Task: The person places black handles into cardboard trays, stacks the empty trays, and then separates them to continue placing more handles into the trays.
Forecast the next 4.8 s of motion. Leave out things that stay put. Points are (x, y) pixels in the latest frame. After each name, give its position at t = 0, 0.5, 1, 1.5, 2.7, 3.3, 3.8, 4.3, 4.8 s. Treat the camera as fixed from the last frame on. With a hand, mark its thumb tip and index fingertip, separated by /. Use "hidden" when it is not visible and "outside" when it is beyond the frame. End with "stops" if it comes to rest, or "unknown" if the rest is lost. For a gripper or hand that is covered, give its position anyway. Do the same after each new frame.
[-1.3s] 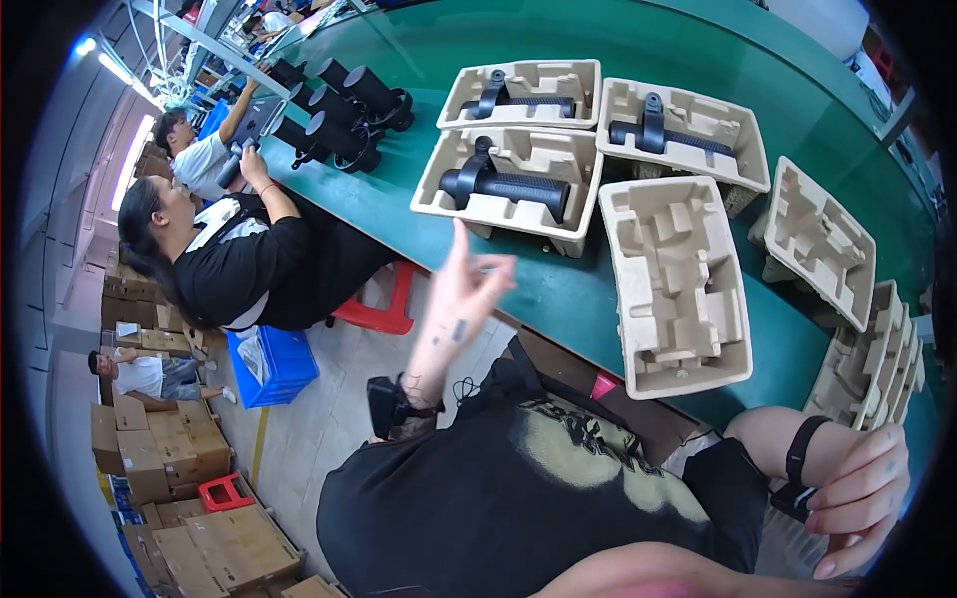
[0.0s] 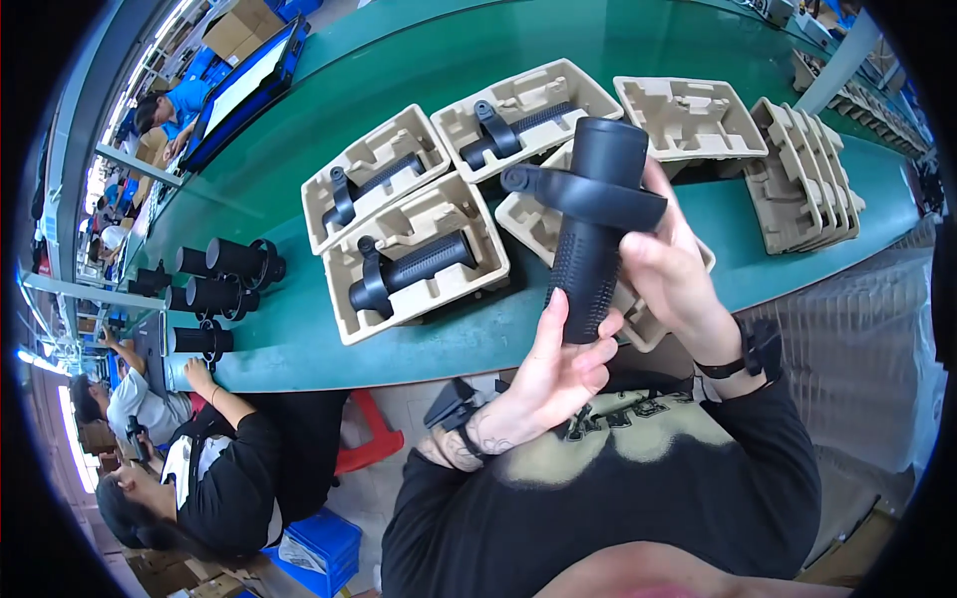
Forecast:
black handle with clamp: (595, 224) (602, 232) (593, 228) (604, 254) stops
black handle with clamp: (242, 260) (242, 260) (249, 259) (538, 332) (687, 111) (641, 72) (679, 63) (770, 62) (770, 62)
molded cardboard tray: (689, 123) (689, 123) (689, 123) (689, 123) (695, 113) (650, 75) (687, 66) (773, 66) (773, 66)
cardboard tray with black handle: (523, 123) (523, 123) (523, 123) (523, 123) (523, 123) (528, 118) (608, 81) (708, 60) (725, 67)
cardboard tray with black handle: (374, 179) (374, 179) (374, 179) (374, 179) (374, 179) (377, 158) (477, 88) (594, 47) (586, 57)
left hand: (535, 281)/(601, 284) (518, 328)/(502, 274) (246, 234)/(214, 235) (409, 327)/(455, 251) (490, 155)/(495, 156) (458, 139)/(434, 159) (550, 83)/(528, 94) (672, 60)/(656, 58) (544, 63)/(535, 71)
right hand: (629, 264)/(607, 163) (633, 253)/(635, 196) (613, 244)/(614, 190) (552, 368)/(536, 247) (659, 142)/(655, 120) (599, 145)/(586, 82) (672, 102)/(663, 64) (701, 132)/(701, 105) (682, 138)/(676, 123)

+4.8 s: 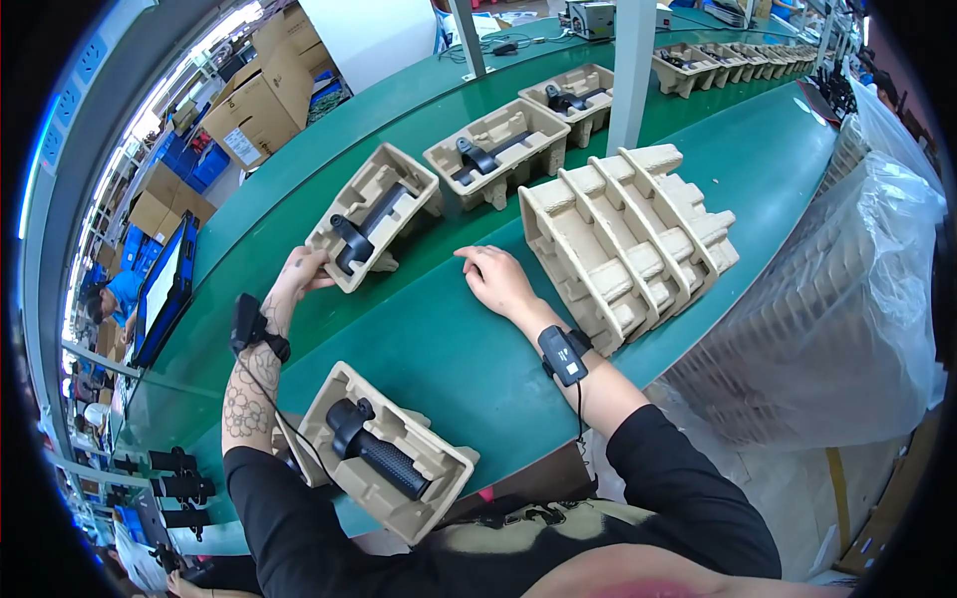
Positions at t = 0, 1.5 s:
cardboard tray with black handle: (372, 217) (499, 146)
left hand: (331, 250)/(333, 255) (455, 169)/(448, 161)

